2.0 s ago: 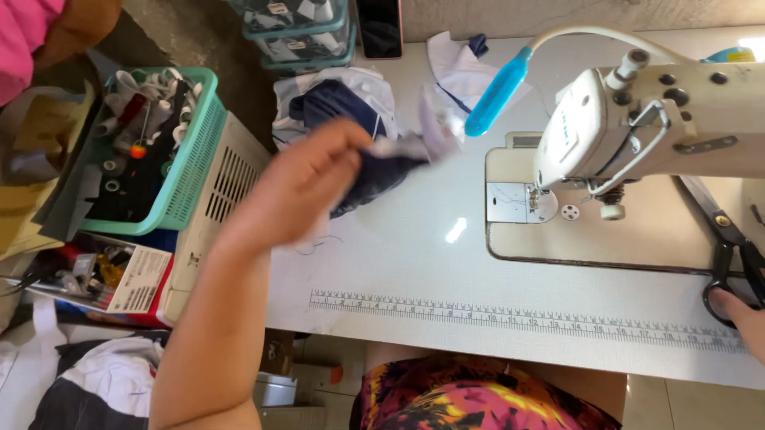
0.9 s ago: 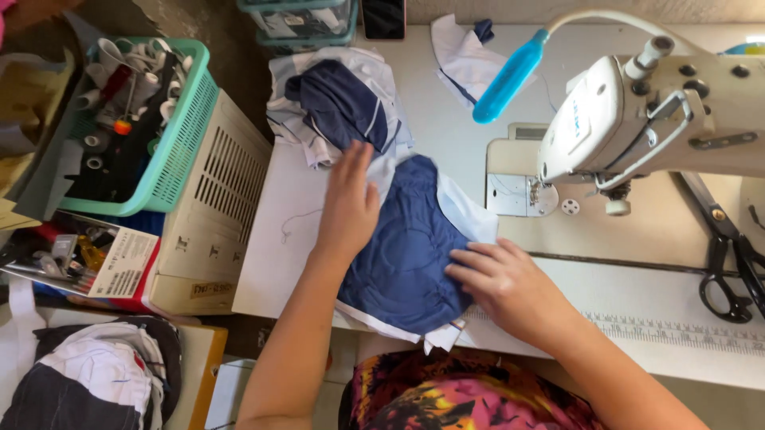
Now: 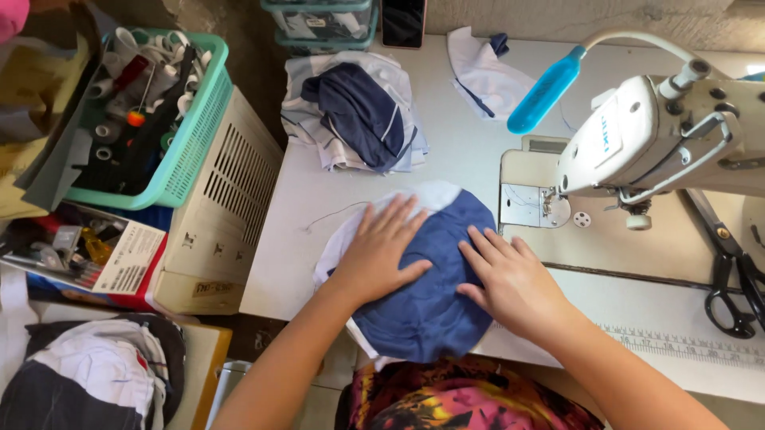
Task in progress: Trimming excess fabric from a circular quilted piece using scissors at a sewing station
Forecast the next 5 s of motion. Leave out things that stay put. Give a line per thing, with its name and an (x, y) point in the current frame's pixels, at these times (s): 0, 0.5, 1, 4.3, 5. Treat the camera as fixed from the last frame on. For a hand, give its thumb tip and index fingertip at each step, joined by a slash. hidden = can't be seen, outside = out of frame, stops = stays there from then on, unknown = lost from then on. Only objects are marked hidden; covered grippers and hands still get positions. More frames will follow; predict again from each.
navy and white circular quilted fabric piece: (418, 275) (427, 289) (412, 241) (409, 252) (409, 252)
large black-handled scissors: (726, 246) (726, 246) hidden (562, 326) (419, 280)
left hand: (431, 267)/(426, 211) (363, 265)/(350, 253) (340, 262)/(359, 243) (321, 272)/(326, 267) (320, 277)/(322, 278)
right hand: (459, 287)/(461, 245) (450, 241)/(458, 224) (504, 274)/(496, 278) (614, 401)/(602, 338) (476, 323)/(464, 287)

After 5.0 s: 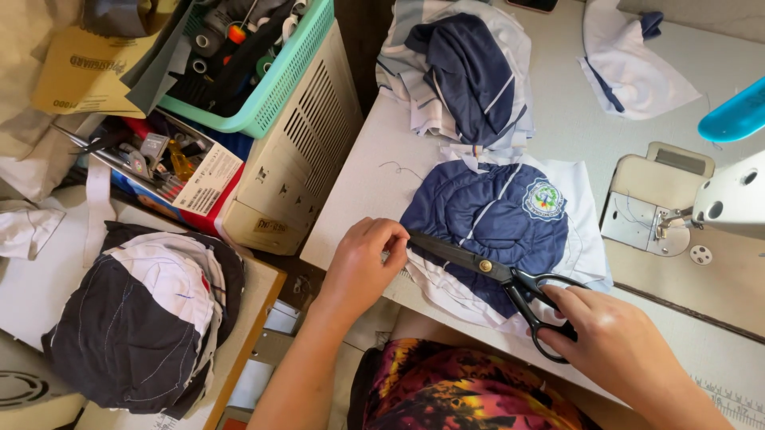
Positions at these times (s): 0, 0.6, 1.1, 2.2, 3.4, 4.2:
navy and white circular quilted fabric piece: (500, 233) (500, 233) (500, 233) (500, 233) (511, 251) (576, 340)
large black-handled scissors: (496, 271) (563, 283) (643, 302) (606, 335) (617, 403) (668, 419)
left hand: (398, 243)/(401, 245) (403, 186)/(406, 184) (307, 378)/(312, 377) (374, 170)/(379, 161) (553, 297)/(569, 248) (544, 278)/(595, 272)
right hand: (546, 331)/(544, 291) (600, 360)/(605, 318) (679, 383)/(682, 339) (657, 420)/(662, 375) outside outside

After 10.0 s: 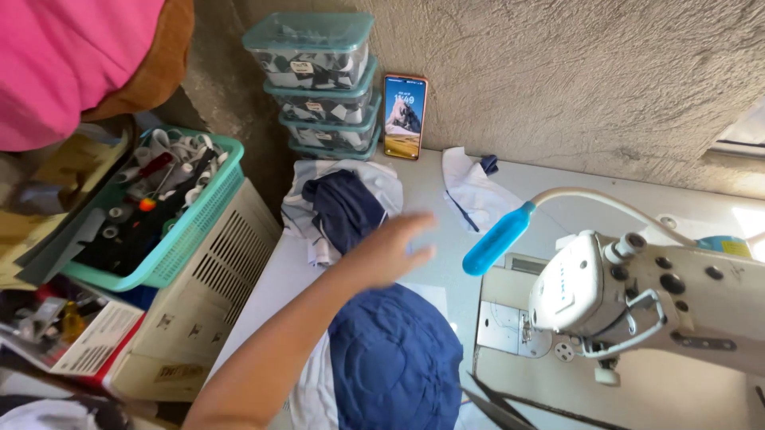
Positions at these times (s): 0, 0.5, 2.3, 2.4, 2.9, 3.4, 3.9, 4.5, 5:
navy and white circular quilted fabric piece: (385, 361) (367, 388) (362, 353) (362, 352) (368, 358) (374, 358) (374, 364) (373, 363) (376, 370)
large black-handled scissors: (502, 410) (551, 427) hidden outside outside outside outside outside outside
left hand: (430, 253)/(432, 224) (398, 416)/(400, 359) outside (415, 428)/(412, 427) (424, 415)/(426, 411) outside/(433, 427) outside outside outside
right hand: outside/(660, 402) outside/(649, 415) unknown

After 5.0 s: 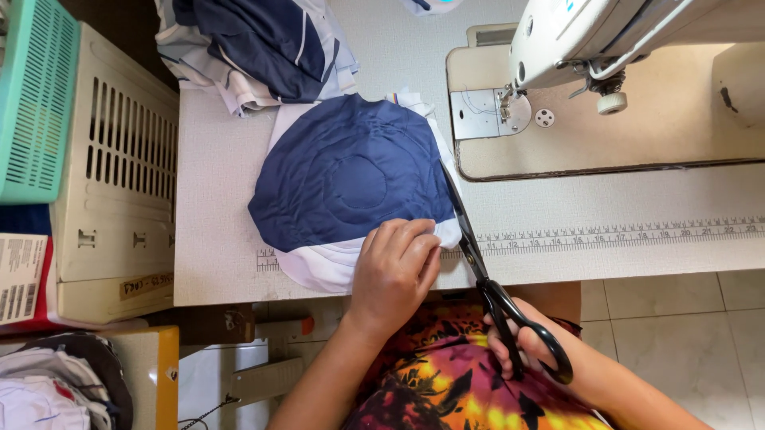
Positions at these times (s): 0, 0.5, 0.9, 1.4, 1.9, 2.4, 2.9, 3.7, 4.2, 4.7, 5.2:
navy and white circular quilted fabric piece: (354, 188) (355, 185) (356, 185) (369, 195) (372, 194) (379, 197) (377, 193) (380, 200) (362, 194) stops
large black-handled scissors: (483, 277) (485, 277) (495, 280) (486, 268) (494, 273) (491, 262) (497, 270) (496, 277) (490, 278) (464, 269) (466, 251)
left hand: (438, 246)/(435, 241) (436, 246)/(434, 240) (433, 249)/(430, 244) (443, 270)/(440, 270) (433, 271)/(431, 271) (440, 290)/(438, 286) (430, 285)/(428, 283) (385, 236)/(363, 184) (427, 268)/(431, 226) (567, 394)/(524, 365) (579, 360)/(530, 354)
right hand: (521, 330)/(486, 325) (511, 329)/(494, 335) (538, 337)/(503, 342) (519, 319)/(491, 323) (522, 330)/(507, 334) (527, 317)/(494, 318) (518, 322)/(518, 333) (523, 339)/(509, 341) (521, 341)/(496, 335) (569, 388)/(543, 361) (568, 341)/(537, 328)

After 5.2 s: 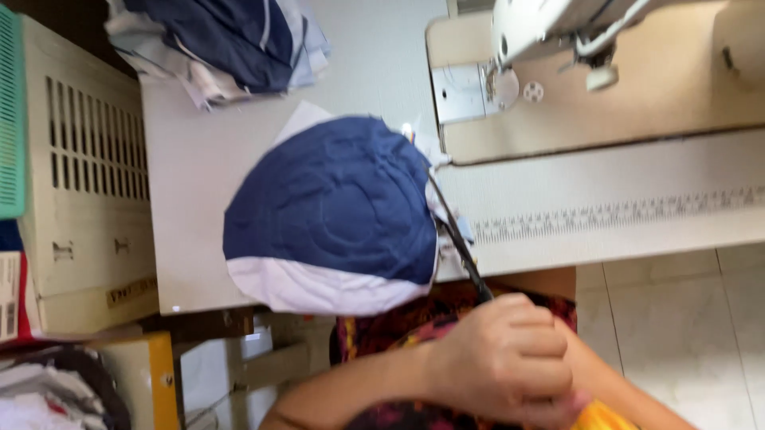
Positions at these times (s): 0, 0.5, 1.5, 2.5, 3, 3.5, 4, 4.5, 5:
navy and white circular quilted fabric piece: (332, 211) (332, 211) (332, 211) (336, 243) (329, 243) (322, 237) stops
large black-handled scissors: (466, 257) (504, 304) (522, 316) (536, 322) (487, 288) (477, 270) (488, 272) (473, 285) (463, 278)
left hand: (591, 399)/(538, 386) (465, 318)/(467, 294) (425, 128)/(421, 106) (351, 264)/(314, 216) (350, 264)/(310, 216) (346, 262)/(305, 215) (344, 260)/(304, 213) (355, 262)/(318, 209) (412, 268)/(365, 205)
right hand: (576, 347)/(544, 333) (574, 363)/(518, 357) (593, 356)/(541, 354) (637, 406)/(571, 382) (539, 351)/(519, 351) (506, 326)/(510, 330) (503, 325)/(522, 332) (511, 342)/(509, 348) (492, 337)/(491, 340)

